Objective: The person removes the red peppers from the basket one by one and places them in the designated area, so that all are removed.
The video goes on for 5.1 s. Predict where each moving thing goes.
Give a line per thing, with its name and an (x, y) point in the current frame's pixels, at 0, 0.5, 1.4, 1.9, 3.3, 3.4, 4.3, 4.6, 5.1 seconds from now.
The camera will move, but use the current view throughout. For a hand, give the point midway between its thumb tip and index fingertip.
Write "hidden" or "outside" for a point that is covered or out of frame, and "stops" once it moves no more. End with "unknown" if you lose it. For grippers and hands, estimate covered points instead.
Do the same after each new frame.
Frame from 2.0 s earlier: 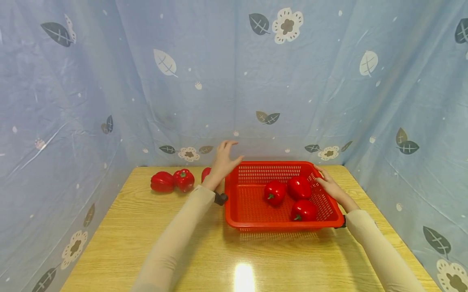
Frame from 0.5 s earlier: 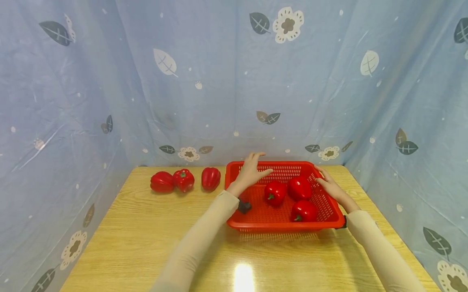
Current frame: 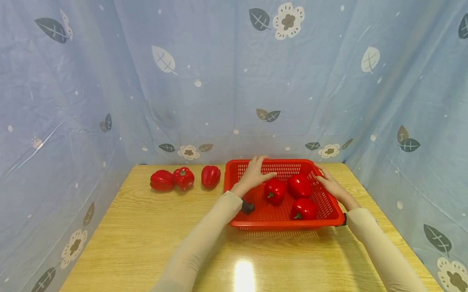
red bell pepper: (275, 191) (275, 191) (275, 191) (275, 191) (276, 190) (276, 189) (279, 178) (276, 176) (270, 174)
left hand: (274, 166) (277, 174) (279, 184) (279, 187) (282, 191) (283, 191) (285, 179) (283, 177) (275, 175)

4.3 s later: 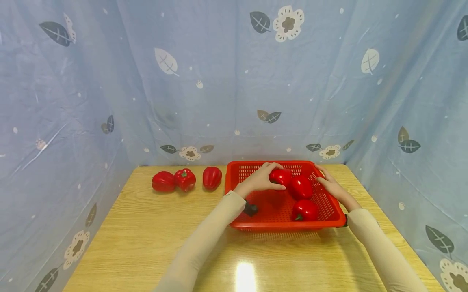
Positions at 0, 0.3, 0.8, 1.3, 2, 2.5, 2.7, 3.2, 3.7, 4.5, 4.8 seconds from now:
red bell pepper: (280, 178) (277, 176) (271, 174) (264, 171) (253, 169) (245, 170) (241, 171) (234, 173) (227, 173) (217, 176) (211, 180)
left hand: (286, 180) (284, 177) (276, 175) (269, 172) (257, 171) (249, 172) (245, 173) (238, 174) (230, 174) (219, 178) (214, 181)

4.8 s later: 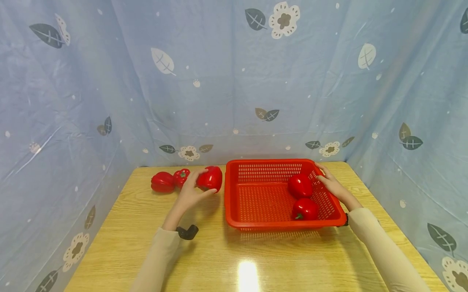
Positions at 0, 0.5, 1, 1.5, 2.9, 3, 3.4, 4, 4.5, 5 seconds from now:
red bell pepper: (210, 179) (204, 185) (195, 189) (186, 192) (163, 206) (161, 207) stops
left hand: (213, 180) (206, 186) (199, 191) (190, 195) unknown

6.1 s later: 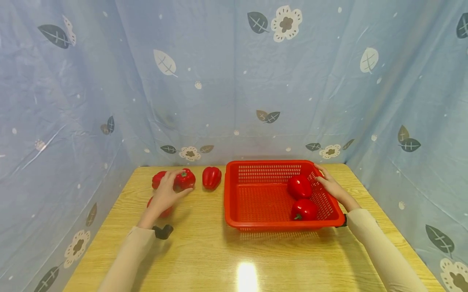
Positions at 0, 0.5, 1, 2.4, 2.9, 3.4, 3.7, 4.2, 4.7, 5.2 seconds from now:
left hand: (188, 181) (196, 178) (205, 173) (238, 161) (253, 163) (267, 167) (274, 172) (283, 178) (294, 188) (303, 196)

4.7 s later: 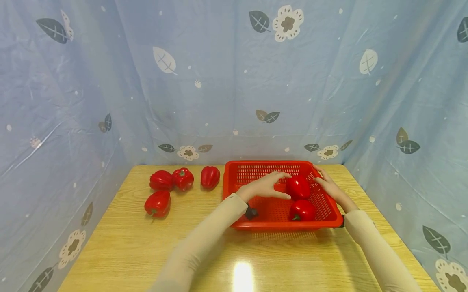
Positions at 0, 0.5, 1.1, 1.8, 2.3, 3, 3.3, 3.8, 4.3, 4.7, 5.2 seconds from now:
red bell pepper: (303, 211) (303, 211) (303, 211) (303, 211) (304, 210) (304, 203) (304, 198) (302, 194) (299, 189) (294, 185) (289, 182)
left hand: (293, 189) (301, 196) (306, 204) (308, 209) (309, 210) (308, 204) (307, 201) (305, 195) (304, 190) (297, 186) (292, 183)

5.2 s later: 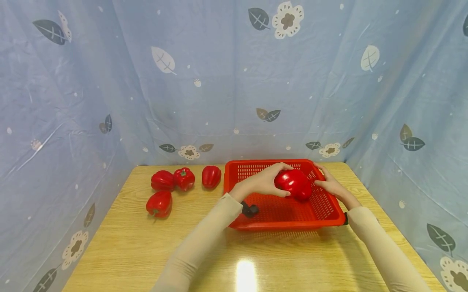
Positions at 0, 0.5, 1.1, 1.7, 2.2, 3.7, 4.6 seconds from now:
red bell pepper: (290, 181) (274, 176) (261, 173) (249, 171) (234, 171) (201, 185) (188, 194)
left hand: (293, 182) (277, 176) (262, 174) (248, 171) (233, 171) (199, 186) (188, 195)

